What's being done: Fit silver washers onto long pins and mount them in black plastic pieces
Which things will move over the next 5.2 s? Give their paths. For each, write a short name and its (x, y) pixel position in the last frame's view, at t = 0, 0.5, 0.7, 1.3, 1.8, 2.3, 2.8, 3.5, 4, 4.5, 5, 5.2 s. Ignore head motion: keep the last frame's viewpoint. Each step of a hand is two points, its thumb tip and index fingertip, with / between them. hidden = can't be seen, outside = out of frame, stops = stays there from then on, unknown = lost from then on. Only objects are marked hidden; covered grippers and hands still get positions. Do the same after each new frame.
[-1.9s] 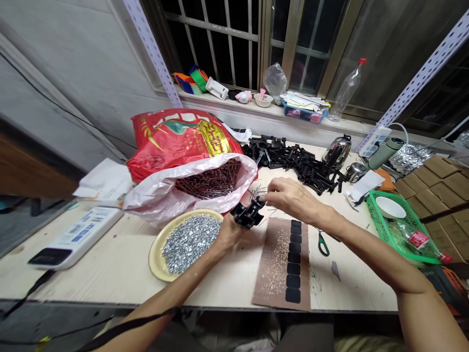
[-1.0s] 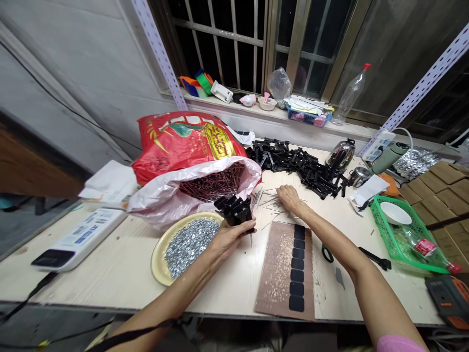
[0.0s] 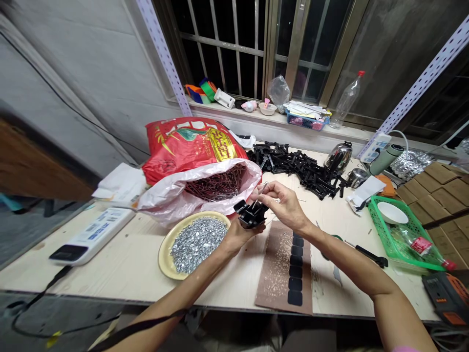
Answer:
bunch of black plastic pieces with pins: (251, 213) (244, 215) (240, 202) (249, 208) (250, 204) (241, 205) (256, 212) (249, 211) (255, 216) (255, 220) (258, 208) (261, 206)
left hand: (267, 226)/(261, 217) (265, 224)/(258, 218) (260, 218)/(252, 213) (266, 224)/(259, 214) (266, 221)/(262, 213) (261, 220)/(256, 215) (267, 227)/(263, 219) (259, 224)/(255, 222) (258, 228)/(259, 219) (263, 229)/(261, 221) (272, 218)/(270, 208) (269, 212)/(270, 212)
right hand: (253, 197)/(257, 198) (279, 186)/(276, 188) (281, 186)/(277, 189) (270, 195)/(267, 200) (268, 189)/(263, 186) (283, 190)/(279, 192) (270, 192)/(266, 196) (277, 195)/(275, 199) (277, 184)/(270, 187) (257, 200)/(252, 200) (257, 208)/(257, 211) (259, 200)/(262, 203)

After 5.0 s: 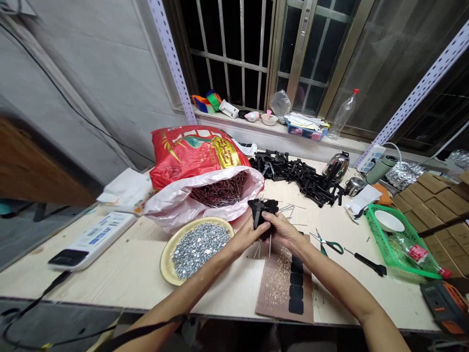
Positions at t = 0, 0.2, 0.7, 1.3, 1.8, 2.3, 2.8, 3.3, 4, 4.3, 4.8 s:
bunch of black plastic pieces with pins: (262, 214) (264, 212) (258, 212) (255, 223) stops
left hand: (274, 224)/(271, 215) (272, 219)/(271, 218) (270, 225)/(267, 212) (265, 232)/(261, 227) (243, 230)/(249, 227) (209, 248)/(211, 251) (211, 241)/(212, 248) (218, 239)/(221, 244) (213, 232)/(208, 235) (211, 232)/(208, 234) (219, 235)/(217, 233)
right hand: (260, 214)/(259, 218) (261, 206)/(264, 209) (259, 200)/(254, 207) (253, 223)/(254, 216) (257, 244)/(249, 247) (245, 253)/(245, 257) (246, 232)/(236, 229) (232, 235)/(223, 232) (222, 241)/(207, 236) (224, 241)/(209, 234) (227, 239)/(226, 238)

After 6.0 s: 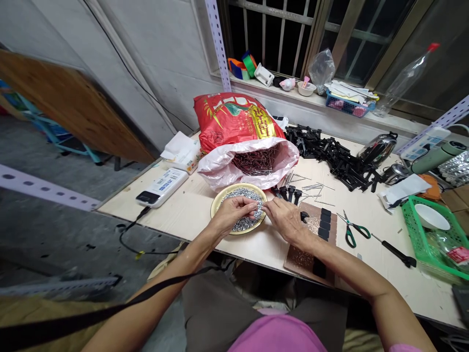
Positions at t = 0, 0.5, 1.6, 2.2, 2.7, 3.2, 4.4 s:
single black plastic piece with long pin: (303, 216) (305, 217) (370, 240) (360, 266) (366, 255) (336, 335) hidden
left hand: (261, 206)/(256, 206) (263, 206)/(258, 205) (301, 246)/(304, 232) (290, 257)/(303, 240) (292, 257)/(303, 239) (296, 235)/(297, 230) (269, 192)/(267, 195)
right hand: (263, 206)/(266, 208) (265, 208)/(265, 207) (337, 224)/(333, 223) (325, 261)/(321, 266) (331, 252)/(326, 255) (312, 310)/(314, 315) (294, 196)/(287, 191)

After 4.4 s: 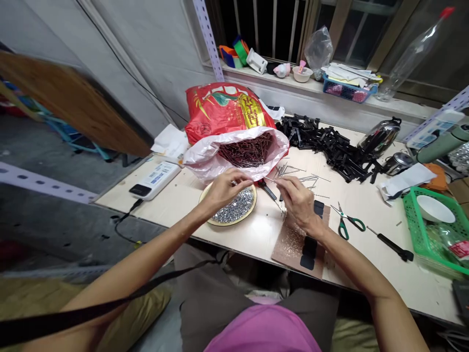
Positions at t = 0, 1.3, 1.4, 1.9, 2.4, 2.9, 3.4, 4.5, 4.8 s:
left hand: (253, 183)/(253, 186) (231, 184)/(228, 185) (230, 183)/(225, 184) (229, 182)/(228, 184) (236, 188)/(234, 186) (236, 190)/(235, 190) (235, 189)/(234, 192) (236, 192)/(234, 203) (236, 192)/(235, 201)
right hand: (278, 186)/(272, 181) (240, 193)/(231, 188) (239, 191)/(231, 187) (243, 189)/(237, 186) (246, 188)/(247, 192) (245, 190)/(247, 193) (241, 192)/(245, 193) (243, 195)/(246, 199) (243, 194)/(246, 199)

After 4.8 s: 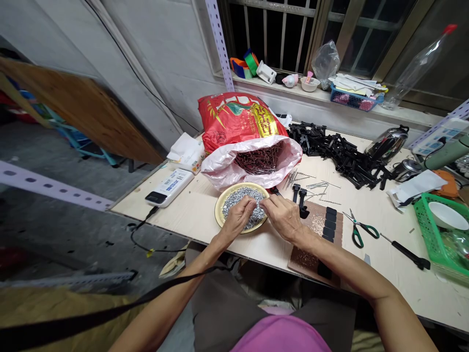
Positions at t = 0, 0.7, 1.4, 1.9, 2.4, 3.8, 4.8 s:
single black plastic piece with long pin: (303, 212) (302, 215) (304, 221) (306, 223) (308, 219) hidden (298, 243)
left hand: (255, 201)/(252, 209) (258, 200)/(253, 212) (261, 204)/(253, 215) (261, 203)/(256, 214) (264, 205)/(257, 215) (267, 196)/(269, 203) (323, 214)/(317, 216)
right hand: (261, 203)/(263, 207) (260, 205)/(261, 206) (260, 210)/(261, 210) (262, 210)/(262, 210) (264, 209)/(265, 213) (271, 197)/(268, 198) (363, 239)/(354, 228)

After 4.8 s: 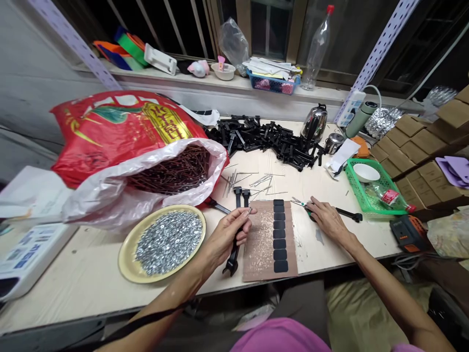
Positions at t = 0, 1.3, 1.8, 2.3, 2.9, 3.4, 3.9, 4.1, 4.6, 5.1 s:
green-handled scissors: (306, 207) (312, 222) (315, 216) (276, 228) (272, 231) (278, 227) (313, 205) (314, 210) (317, 207) (317, 207)
single black plastic piece with long pin: (234, 254) (243, 260) (249, 265) (248, 267) (242, 270) (233, 266) (251, 257) (264, 258) hidden hidden
left hand: (254, 211)/(255, 213) (262, 222)/(258, 222) (271, 228)/(267, 226) (268, 225)/(260, 231) (264, 223)/(261, 223) (259, 220)/(257, 223) (259, 218)/(250, 221) (267, 213)/(257, 212) (281, 224)/(279, 218) (223, 216)/(225, 215)
right hand: (312, 214)/(305, 206) (320, 225)/(306, 223) (320, 222)/(308, 209) (279, 237)/(272, 220) (276, 241)/(266, 225) (285, 235)/(275, 222) (315, 215)/(313, 204) (309, 211)/(307, 199) (286, 214)/(285, 216) (296, 217)/(293, 219)

